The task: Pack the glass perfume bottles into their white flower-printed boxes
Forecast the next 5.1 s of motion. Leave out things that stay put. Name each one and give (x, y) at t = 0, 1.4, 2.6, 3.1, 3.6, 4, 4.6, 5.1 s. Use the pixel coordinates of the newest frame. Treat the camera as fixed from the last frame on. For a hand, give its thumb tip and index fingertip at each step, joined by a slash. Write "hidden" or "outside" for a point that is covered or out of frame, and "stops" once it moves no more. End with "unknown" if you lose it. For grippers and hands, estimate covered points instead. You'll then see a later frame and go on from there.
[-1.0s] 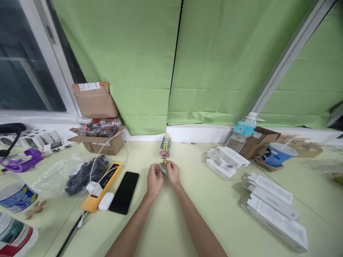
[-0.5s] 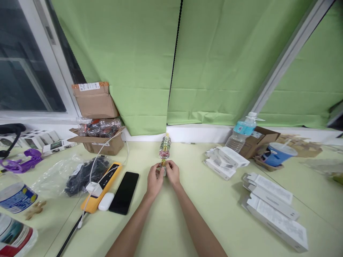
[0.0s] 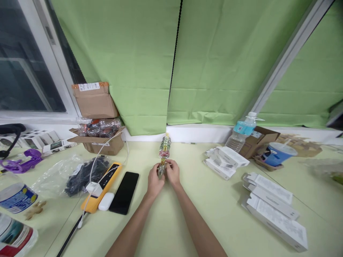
white flower-printed box: (278, 223) (278, 223) (278, 223) (214, 221) (197, 183) (188, 162) (185, 166) (185, 168)

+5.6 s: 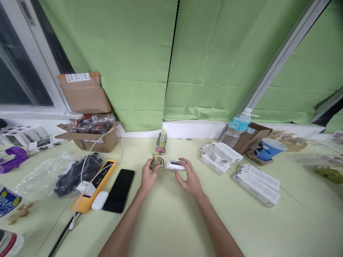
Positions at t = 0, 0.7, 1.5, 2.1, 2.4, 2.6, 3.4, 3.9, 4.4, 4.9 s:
dark patterned glass perfume bottle with gold cap: (156, 162) (171, 157) (171, 165) (170, 159) (170, 155) (170, 152) (169, 155) (170, 153) (171, 153) hidden
white flower-printed box: (176, 166) (173, 167) (171, 170) (171, 167) (172, 162) (168, 163) stops
left hand: (161, 166)/(158, 160) (175, 163)/(175, 155) (170, 168)/(174, 162) (173, 165)/(173, 159) (173, 160)/(173, 153) (172, 156)/(173, 152) (170, 160)/(170, 155) (172, 152)/(172, 147) (171, 152)/(172, 151) (170, 153)/(170, 154)
right hand: (177, 172)/(177, 163) (173, 173)/(175, 167) (174, 172)/(175, 166) (171, 171)/(176, 160) (167, 166)/(168, 159) stops

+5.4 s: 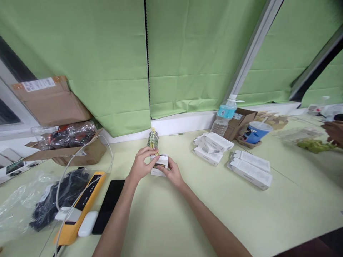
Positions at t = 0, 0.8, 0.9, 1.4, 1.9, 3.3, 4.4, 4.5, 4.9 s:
left hand: (158, 157)/(160, 154) (161, 164)/(162, 157) (161, 164)/(162, 158) (164, 167)/(164, 164) (165, 173)/(165, 171) (155, 166)/(155, 165) (158, 163)/(160, 166) stops
right hand: (158, 167)/(159, 159) (159, 167)/(159, 160) (159, 167)/(160, 160) (160, 168)/(159, 161) (160, 175)/(159, 168) (161, 171)/(159, 165) (162, 168)/(163, 168) (161, 167)/(165, 169) (164, 166)/(166, 162)

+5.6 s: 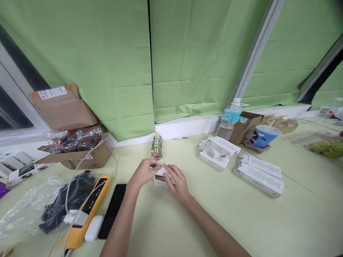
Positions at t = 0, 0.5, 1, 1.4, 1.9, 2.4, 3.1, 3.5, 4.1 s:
white flower-printed box: (161, 177) (163, 174) (151, 169) (175, 160) (173, 144) (170, 137) (171, 140) stops
pink glass perfume bottle with gold cap: (156, 155) (156, 155) (156, 155) (156, 155) (156, 155) (155, 152) (155, 158) (159, 177) (159, 184)
left hand: (162, 167)/(163, 170) (164, 172)/(165, 166) (153, 168)/(151, 163) (160, 167)/(160, 160) (156, 164)/(149, 156) (161, 157)/(151, 149) (158, 160)/(153, 155) (161, 180)/(160, 170) (162, 185)/(161, 179)
right hand: (166, 175)/(163, 165) (162, 177)/(165, 162) (162, 178)/(163, 165) (176, 165)/(178, 159) (173, 146)/(175, 142) (173, 143)/(176, 139) (181, 169)/(181, 162) (213, 148)/(224, 140) (224, 156)/(226, 150)

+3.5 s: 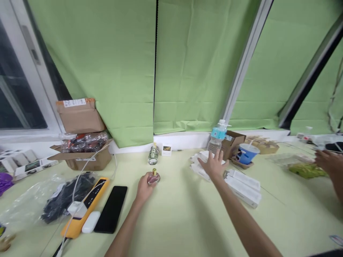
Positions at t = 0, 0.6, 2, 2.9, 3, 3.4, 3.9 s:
pink glass perfume bottle with gold cap: (153, 178) (153, 183) (150, 183) (148, 181) (145, 179) (142, 169) (139, 163)
white flower-printed box: (210, 157) (211, 161) (164, 174) (165, 174) (166, 173) (167, 172) (168, 166)
left hand: (155, 184)/(154, 175) (155, 188)/(155, 183) (151, 186)/(151, 178) (149, 185)/(149, 177) (146, 183)/(146, 176) (142, 174)/(142, 168) (139, 165)/(133, 159)
right hand: (201, 159)/(210, 153) (210, 166)/(212, 161) (168, 183)/(168, 176) (169, 182)/(169, 176) (170, 182)/(170, 176) (171, 180)/(171, 174) (171, 174)/(172, 169)

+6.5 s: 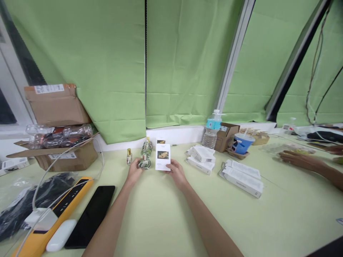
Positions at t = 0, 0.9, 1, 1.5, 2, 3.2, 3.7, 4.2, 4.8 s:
white flower-printed box: (163, 157) (162, 157) (162, 158) (161, 161) (154, 163) (160, 162) (167, 158) (165, 155) (164, 155)
green patterned glass perfume bottle: (144, 163) (135, 160) (133, 161) (130, 162) stops
left hand: (144, 169)/(145, 160) (136, 166)/(134, 157) (133, 166)/(132, 157) (155, 166)/(151, 159) (156, 168)/(156, 161) (155, 174)/(156, 162) (149, 165)/(142, 157) (154, 151)/(140, 146) (151, 150)/(142, 148)
right hand: (167, 165)/(166, 161) (166, 166)/(166, 161) (166, 167)/(166, 161) (161, 171)/(164, 162) (152, 176)/(156, 162) (165, 172)/(161, 161) (170, 165)/(175, 158) (170, 159)/(173, 154) (170, 160)/(173, 155)

